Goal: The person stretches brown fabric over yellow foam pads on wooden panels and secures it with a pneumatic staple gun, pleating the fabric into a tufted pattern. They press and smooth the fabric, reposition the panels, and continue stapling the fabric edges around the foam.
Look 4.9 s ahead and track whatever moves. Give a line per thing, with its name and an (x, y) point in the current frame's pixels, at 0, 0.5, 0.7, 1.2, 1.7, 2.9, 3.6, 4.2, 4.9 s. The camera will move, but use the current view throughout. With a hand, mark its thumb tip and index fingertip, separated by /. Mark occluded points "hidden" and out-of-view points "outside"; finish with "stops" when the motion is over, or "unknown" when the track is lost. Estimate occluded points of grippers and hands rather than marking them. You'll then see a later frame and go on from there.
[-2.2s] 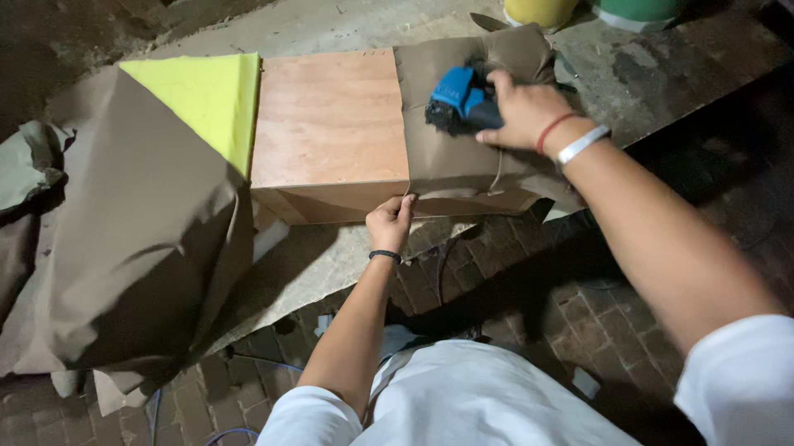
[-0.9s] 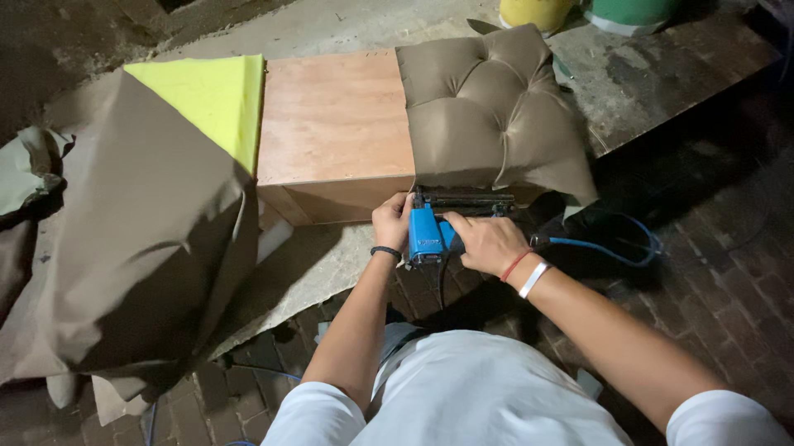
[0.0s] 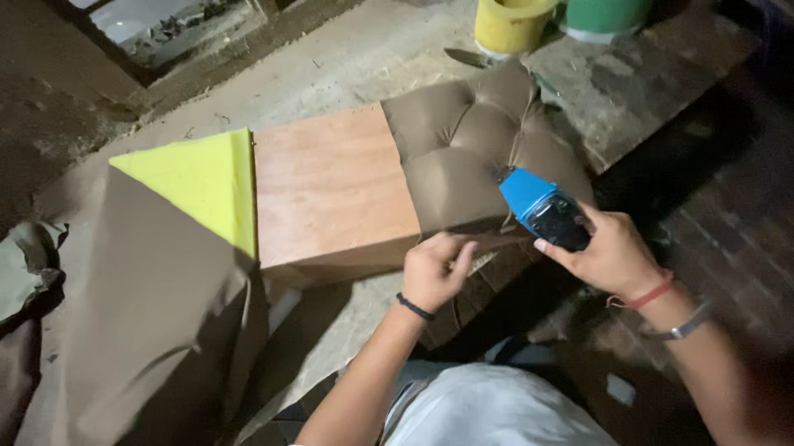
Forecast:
blue pneumatic staple gun: (543, 208) (546, 64) (526, 61) (461, 108) (363, 181) (337, 249) (366, 88) (311, 134) (325, 93)
left hand: (472, 247)/(465, 248) (525, 83)/(511, 59) (517, 99)/(505, 86) (524, 218)/(476, 190) (408, 228)/(366, 239) (412, 226)/(389, 243) (357, 212)/(316, 219) (349, 199)/(319, 195) (350, 200)/(321, 194)
right hand: (541, 244)/(556, 215) (564, 93)/(569, 72) (553, 84)/(545, 56) (507, 116)/(480, 102) (341, 170)/(340, 203) (303, 231)/(304, 256) (384, 106)/(369, 87) (298, 122)/(293, 143) (339, 76)/(310, 95)

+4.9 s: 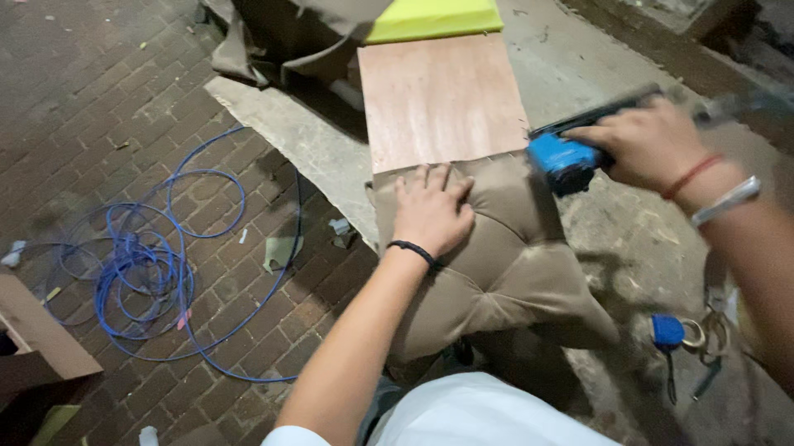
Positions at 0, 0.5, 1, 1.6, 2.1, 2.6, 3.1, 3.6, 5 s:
blue pneumatic staple gun: (581, 151) (581, 255) (608, 336) stops
wooden panel with yellow foam and tufted brown fabric: (442, 104) (442, 104) (439, 117) (425, 163) (425, 153) (444, 122) (449, 97) stops
loose brown fabric sheet: (285, 35) (285, 35) (285, 35) (285, 35) (285, 35) (285, 35) (285, 35) (285, 35) outside
left hand: (466, 208)/(468, 178) (456, 209)/(450, 178) (389, 279)/(372, 249) (397, 346)/(403, 355) (386, 357)/(394, 343) (363, 344)/(376, 338) (340, 296)/(348, 292) (334, 197)/(339, 188) (326, 56)/(325, 52)
right hand: (610, 162)/(576, 137) (570, 278)/(589, 242) (477, 242)/(480, 197) (421, 338)/(428, 308) (489, 340)/(473, 326) (470, 351)/(469, 361) (429, 295)/(424, 287) (389, 162)/(409, 123) (420, 115)/(420, 113)

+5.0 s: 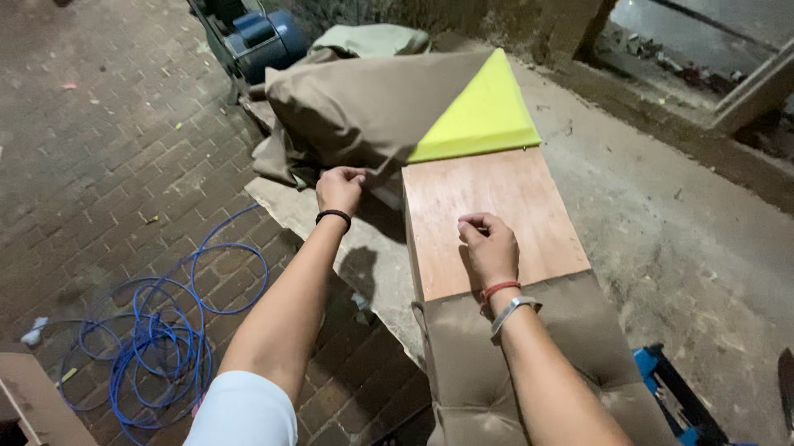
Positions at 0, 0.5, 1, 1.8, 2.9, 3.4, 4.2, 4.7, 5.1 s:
wooden panel with yellow foam and tufted brown fabric: (496, 208) (496, 208) (496, 208) (496, 208) (483, 214) (467, 226) outside outside outside
loose brown fabric sheet: (360, 111) (358, 111) (385, 155) (679, 229) (679, 229) (679, 229) hidden hidden hidden
left hand: (369, 168)/(366, 163) (357, 161)/(353, 157) (516, 219)/(523, 203) (507, 283)/(498, 249) (436, 279)/(409, 260) (402, 300)/(391, 257) outside outside outside
right hand: (463, 224)/(462, 221) (459, 222)/(458, 219) (483, 249)/(503, 230) (582, 193)/(584, 184) (539, 220)/(544, 229) (530, 237)/(530, 221) (290, 401)/(289, 385) (298, 430)/(303, 420) (304, 429)/(307, 433)

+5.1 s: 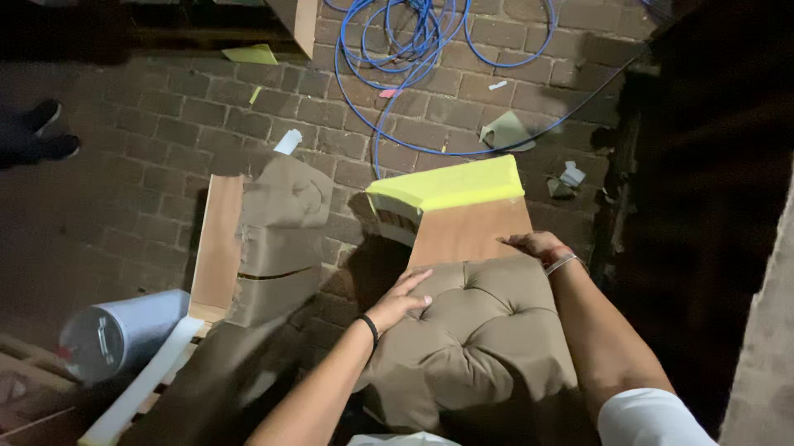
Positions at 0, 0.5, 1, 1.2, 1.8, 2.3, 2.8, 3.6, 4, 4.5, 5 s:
wooden panel with yellow foam and tufted brown fabric: (469, 245) (530, 249) (560, 223) (559, 193) (561, 171) (564, 168) (571, 147) (554, 208) (555, 227) (553, 212) (554, 191)
left hand: (431, 300)/(435, 269) (501, 273)/(497, 254) (522, 173)/(507, 155) (525, 168)/(518, 123) (522, 169)/(529, 121) (514, 235)/(519, 213) (510, 193)/(508, 189) (559, 222)/(590, 214) (565, 231)/(567, 228) (496, 258)/(522, 219) (495, 235)/(522, 210)
right hand: (501, 232)/(490, 235) (568, 193)/(556, 193) (623, 251)/(651, 216) (619, 251)/(645, 228) (568, 233)/(570, 231) (549, 240)/(537, 246) (579, 175)/(559, 175) (603, 222)/(586, 218) (598, 239)/(589, 234) (562, 263)/(583, 258) (565, 222)/(577, 219)

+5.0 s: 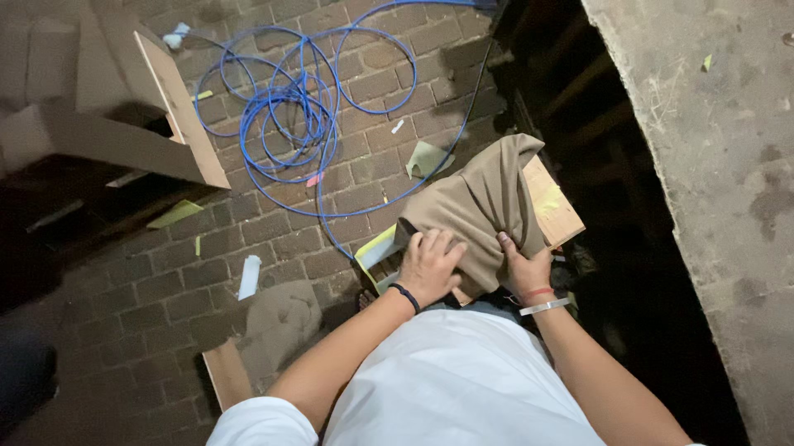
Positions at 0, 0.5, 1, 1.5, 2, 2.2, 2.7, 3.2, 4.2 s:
left hand: (456, 274)/(464, 246) (459, 228)/(459, 224) (428, 243)/(437, 237) (462, 214)/(490, 190) (465, 217)/(470, 211) (475, 236)/(486, 224) (484, 235)/(490, 227) (486, 236)/(495, 228) (459, 210)/(464, 206)
right hand: (500, 234)/(508, 225) (493, 216)/(499, 204) (494, 232)/(494, 232) (502, 243)/(497, 240) (491, 260)/(491, 256) (489, 262)/(490, 258) (526, 201)/(505, 199) (519, 248)/(505, 246) (488, 258)/(489, 257)

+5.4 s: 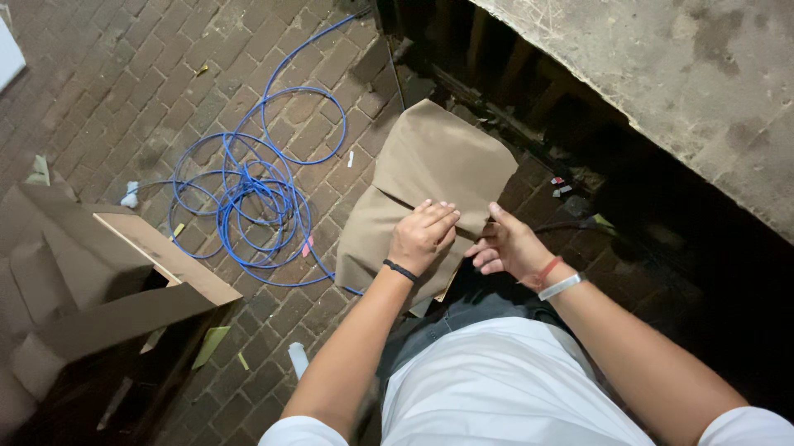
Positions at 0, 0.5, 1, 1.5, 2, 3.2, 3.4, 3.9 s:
blue pneumatic staple gun: hidden hidden hidden hidden hidden outside (595, 251) (513, 263)
left hand: (453, 227)/(456, 214) (428, 214)/(427, 209) (467, 226)/(452, 184) (474, 231)/(451, 192) (482, 238)/(459, 192) (471, 236)/(447, 187) (469, 237)/(446, 187) (466, 250)/(449, 192)
right hand: (492, 211)/(471, 233) (470, 230)/(478, 247) (484, 231)/(485, 244) (472, 227)/(470, 239) (482, 246)/(477, 255) outside (596, 277)/(606, 268) (513, 284)/(522, 279)

